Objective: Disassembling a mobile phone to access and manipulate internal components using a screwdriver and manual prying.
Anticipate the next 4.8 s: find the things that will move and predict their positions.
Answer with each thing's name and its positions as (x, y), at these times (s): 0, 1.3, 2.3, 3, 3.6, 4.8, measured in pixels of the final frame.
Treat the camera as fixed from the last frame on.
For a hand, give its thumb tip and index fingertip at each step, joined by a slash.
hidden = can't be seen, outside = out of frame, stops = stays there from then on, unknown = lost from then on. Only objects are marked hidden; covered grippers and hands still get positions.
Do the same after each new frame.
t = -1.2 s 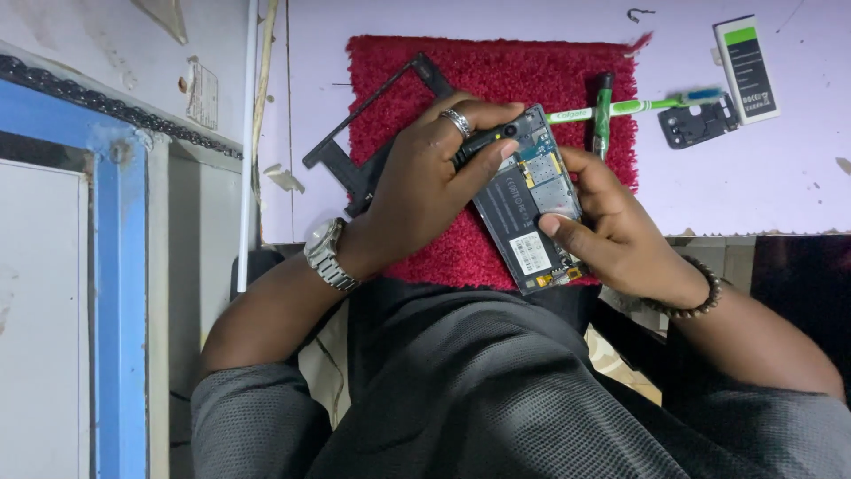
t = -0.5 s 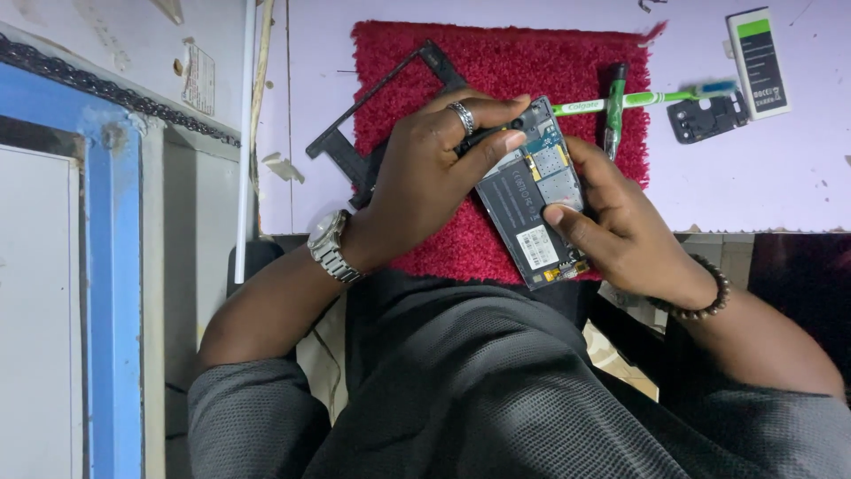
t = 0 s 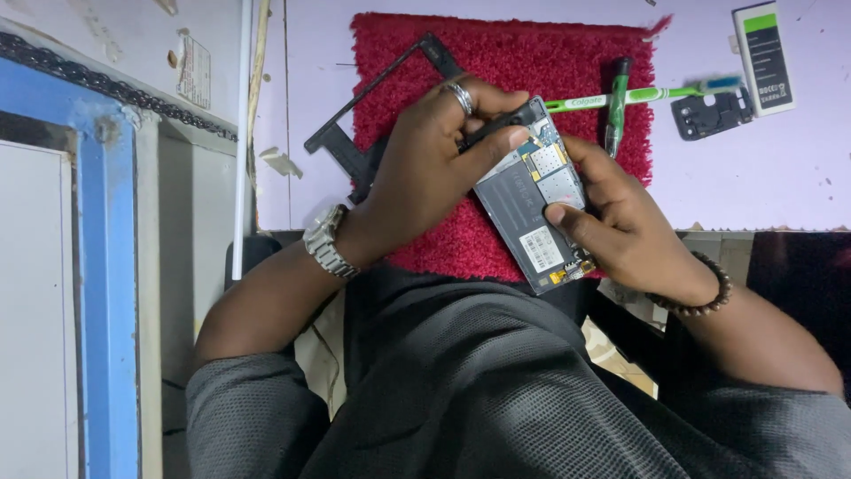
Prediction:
opened smartphone with exposed circuit board: (535, 197) (525, 197) (528, 200) (547, 197) (512, 227) (505, 225)
left hand: (518, 133)/(523, 102) (506, 121)/(510, 92) (507, 132)/(529, 83) (522, 169)/(541, 125) (532, 177)/(555, 135) (517, 170)/(530, 128)
right hand: (551, 207)/(542, 141) (556, 210)/(544, 145) (561, 209)/(548, 152) (565, 231)/(588, 180) (553, 188)/(570, 161) (583, 155)/(570, 155)

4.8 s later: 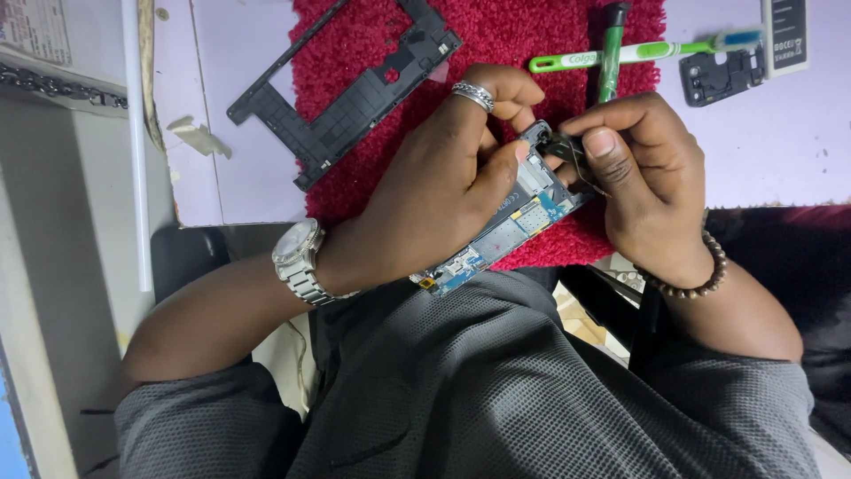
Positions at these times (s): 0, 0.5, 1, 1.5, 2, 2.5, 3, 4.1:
opened smartphone with exposed circuit board: (497, 218) (496, 218) (502, 219) (500, 219) (496, 219) (483, 227) (467, 236) (463, 232)
left hand: (514, 152)/(534, 99) (512, 148)/(535, 98) (528, 147)/(566, 149) (551, 160)/(548, 142) (533, 127)/(530, 131) (534, 129)/(521, 139) (520, 121)/(498, 133) (506, 117)/(498, 125)
right hand: (595, 134)/(575, 130) (550, 167)/(582, 129) (565, 162)/(593, 123) (591, 144)/(588, 119) (568, 165)/(590, 125) (541, 174)/(566, 142) (524, 178)/(537, 164) (526, 184)/(537, 150)

